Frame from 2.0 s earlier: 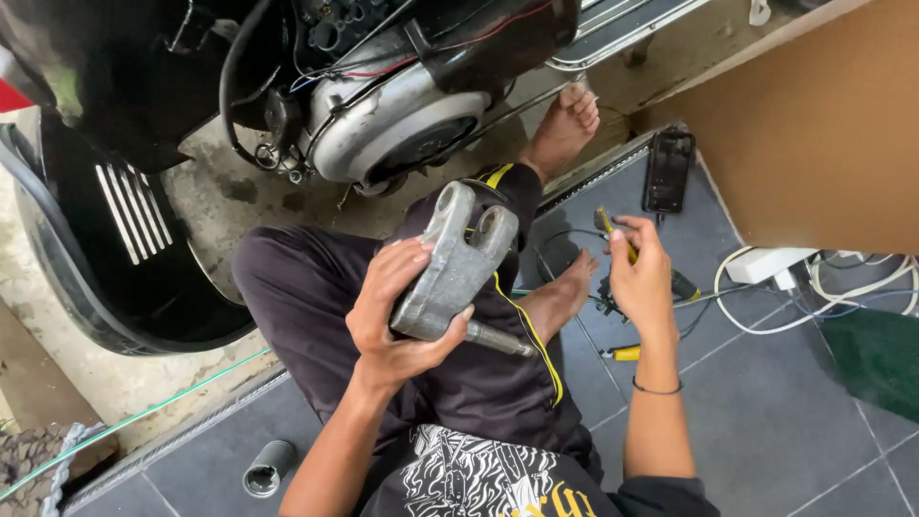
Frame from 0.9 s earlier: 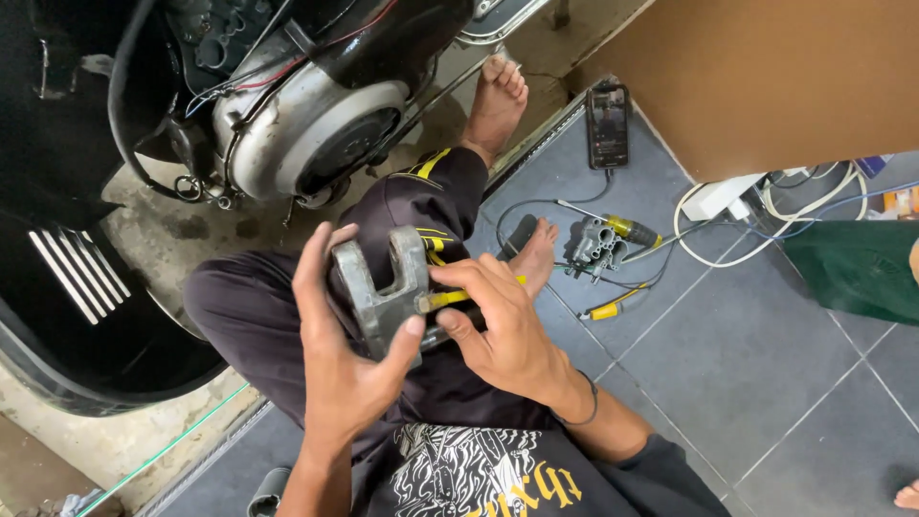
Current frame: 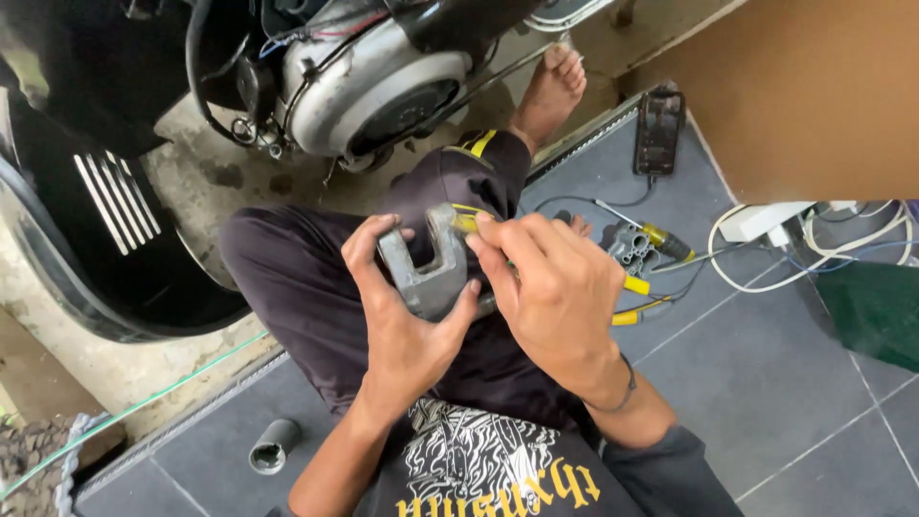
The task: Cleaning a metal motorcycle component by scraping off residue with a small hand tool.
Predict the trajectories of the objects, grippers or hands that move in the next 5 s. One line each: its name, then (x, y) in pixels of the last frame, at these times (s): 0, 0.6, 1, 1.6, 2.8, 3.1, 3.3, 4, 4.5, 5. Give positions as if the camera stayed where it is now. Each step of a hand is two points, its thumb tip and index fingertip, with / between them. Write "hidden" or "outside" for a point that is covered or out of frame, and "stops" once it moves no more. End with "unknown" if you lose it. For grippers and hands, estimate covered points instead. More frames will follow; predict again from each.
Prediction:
gray metal forked suspension link with axle: (432, 280) (434, 272) (427, 256) (435, 268) (426, 262) (427, 265) (421, 256) (423, 264) (424, 263) (428, 273)
yellow-handled small wire brush: (543, 251) (539, 250) (529, 238) (540, 244) (541, 249) (536, 260) (530, 267) (539, 278) (532, 250) (544, 259)
left hand: (467, 286)/(390, 217) (470, 284)/(394, 215) (462, 264)/(387, 195) (470, 280)/(396, 207) (466, 278)/(389, 198) (462, 277)/(391, 198) (456, 261)/(378, 187) (462, 272)/(380, 196) (461, 272)/(384, 194) (463, 291)/(393, 207)
right hand: (478, 236)/(489, 230) (476, 232)/(488, 234) (465, 219)/(473, 210) (473, 217)/(489, 223) (470, 228)/(480, 212) (464, 239)/(474, 223) (460, 244)/(476, 248) (473, 258)/(478, 251) (466, 228)/(479, 222) (475, 239)/(490, 240)

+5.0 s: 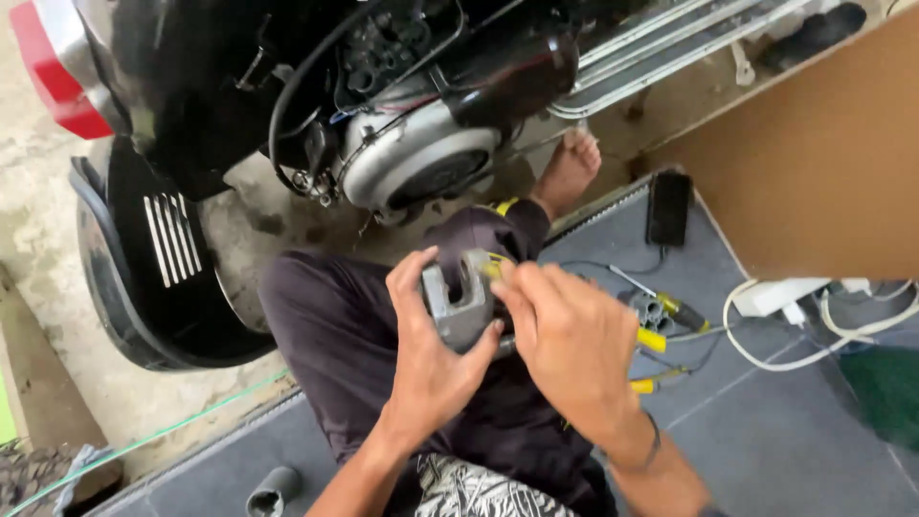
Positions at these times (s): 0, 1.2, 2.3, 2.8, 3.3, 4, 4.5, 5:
gray metal forked suspension link with axle: (461, 310) (459, 304) (456, 296) (454, 299) (456, 300) (451, 286) (453, 294) (460, 314)
yellow-handled small wire brush: (567, 303) (567, 325) (557, 281) (567, 325) (552, 269) (545, 263) (563, 312) (632, 305)
left hand: (491, 330)/(434, 250) (491, 316)/(432, 241) (487, 314)/(429, 240) (485, 316)/(429, 238) (482, 314)/(428, 244) (480, 302)/(425, 230) (482, 311)/(425, 234) (489, 327)/(431, 247)
right hand: (506, 282)/(519, 283) (509, 303)/(518, 301) (493, 262)/(506, 256) (504, 309)/(516, 308) (495, 246)/(510, 249) (484, 240)/(504, 254) (503, 294)/(513, 294) (597, 304)/(604, 287)

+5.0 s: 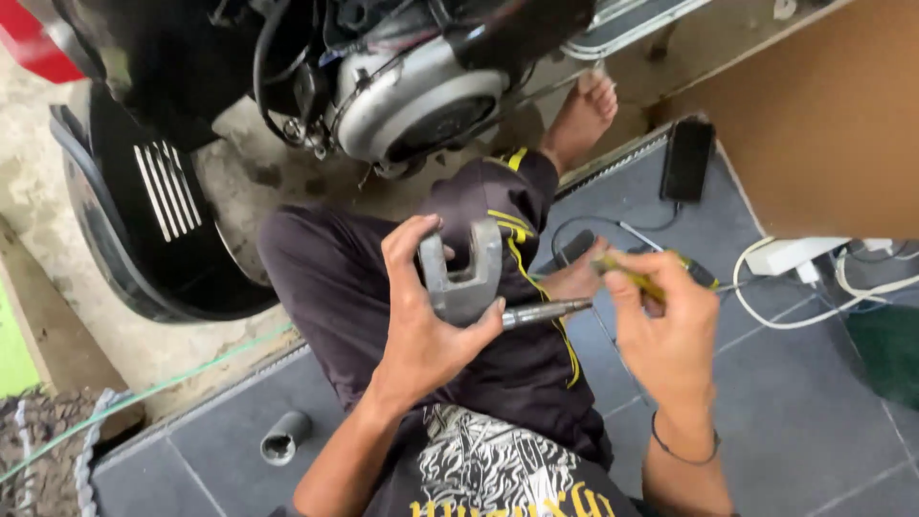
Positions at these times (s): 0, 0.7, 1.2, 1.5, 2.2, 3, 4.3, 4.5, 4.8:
yellow-handled small wire brush: (646, 284) (692, 225) (686, 200) (600, 256) (556, 209) (552, 215) (573, 190) (569, 189) (576, 173)
left hand: (493, 304)/(433, 218) (488, 301)/(487, 239) (490, 317)/(404, 229) (493, 340)/(412, 269) (467, 313)/(420, 248) (468, 310)/(424, 245) stops
right hand: (608, 283)/(617, 264) (671, 214)/(701, 165) (661, 194)/(678, 175) (556, 247)/(577, 265) (481, 215)/(518, 247) (478, 224)/(511, 257) (489, 215)/(525, 229) (498, 206)/(528, 230) (502, 187)/(533, 206)

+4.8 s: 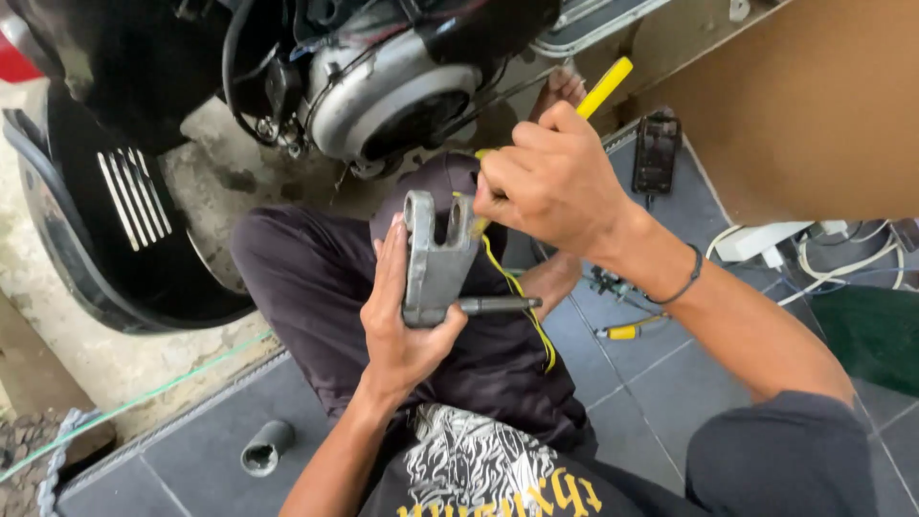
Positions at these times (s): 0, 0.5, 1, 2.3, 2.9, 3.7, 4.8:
yellow-handled small wire brush: (551, 146) (545, 173) (539, 186) (520, 209) (575, 139) (510, 129) (524, 166)
left hand: (453, 292)/(405, 222) (451, 294)/(404, 226) (446, 289)/(400, 220) (449, 291)/(399, 222) (453, 304)/(402, 225) (463, 302)/(414, 222) (475, 278)/(419, 205)
right hand: (479, 163)/(511, 183) (473, 191)/(502, 213) (458, 213)/(492, 226) (445, 235)/(475, 240) (508, 139)/(535, 167) (423, 161)/(456, 178) (439, 185)/(476, 202)

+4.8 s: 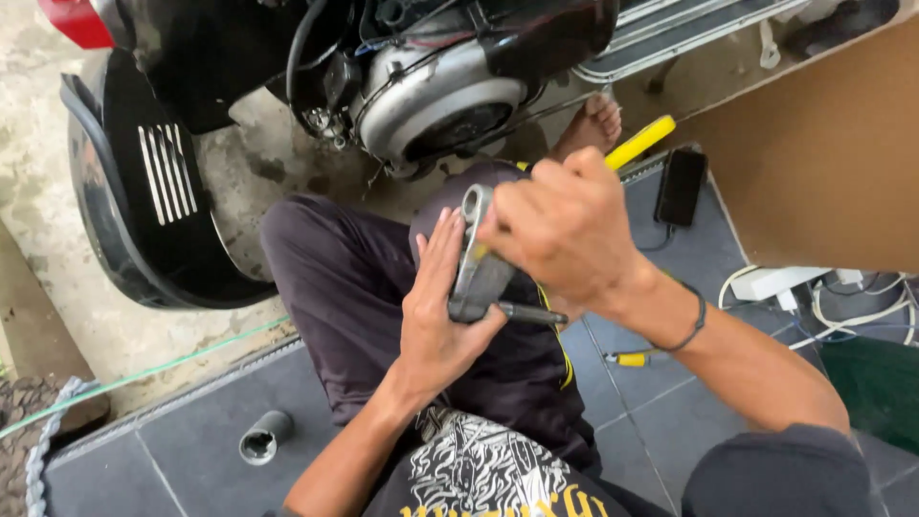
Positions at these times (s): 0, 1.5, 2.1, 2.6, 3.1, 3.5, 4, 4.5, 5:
gray metal forked suspension link with axle: (478, 269) (474, 263) (468, 248) (472, 260) (466, 246) (470, 244) (497, 256) (497, 251) (500, 225)
yellow-handled small wire brush: (570, 188) (559, 197) (534, 232) (558, 194) (557, 193) (535, 235) (618, 144) (642, 231) (595, 282)
left hand: (500, 292)/(460, 215) (497, 295)/(445, 205) (507, 296)/(441, 200) (491, 300)/(433, 197) (494, 287)/(434, 183) (501, 294)/(442, 197) (496, 307)/(437, 202) (498, 303)/(442, 199) (497, 277)/(454, 180)
right hand: (487, 197)/(519, 218) (478, 218)/(507, 236) (462, 264)/(483, 274) (471, 220)/(504, 229) (469, 229)/(501, 236) (454, 274)/(486, 282) (571, 132)/(597, 160) (647, 219)/(645, 207) (556, 280)/(575, 272)

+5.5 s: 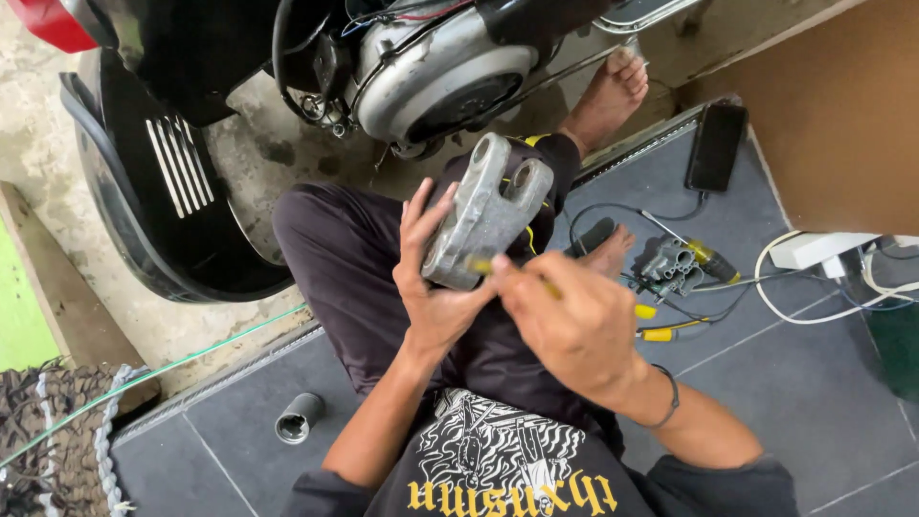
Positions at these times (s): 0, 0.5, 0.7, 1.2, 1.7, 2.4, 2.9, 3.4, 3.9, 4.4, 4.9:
gray metal forked suspension link with axle: (482, 223) (490, 218) (488, 220) (487, 224) (484, 232) (487, 221) (484, 220) (484, 225) (477, 234) (469, 244) (439, 239)
yellow-handled small wire brush: (557, 287) (552, 293) (566, 287) (579, 269) (592, 245) (558, 281) (577, 264) (589, 264) (590, 276) (614, 255) (646, 219)
left hand: (513, 256)/(448, 195) (511, 250)/(459, 206) (511, 252)/(459, 211) (500, 254)/(457, 214) (504, 263)/(463, 236) (495, 245)/(462, 228) (497, 254)/(461, 227) (495, 259)/(460, 232) (492, 266)/(450, 240) (482, 274)/(444, 251) (453, 271)/(414, 233)
right hand: (502, 270)/(512, 283) (503, 279)/(499, 280) (515, 273)/(513, 273) (524, 258)/(525, 251) (538, 229)/(537, 223) (498, 273)/(509, 272) (523, 258)/(518, 249) (534, 244)/(537, 248) (535, 260)/(541, 268) (556, 239)/(559, 240) (587, 222)/(599, 216)

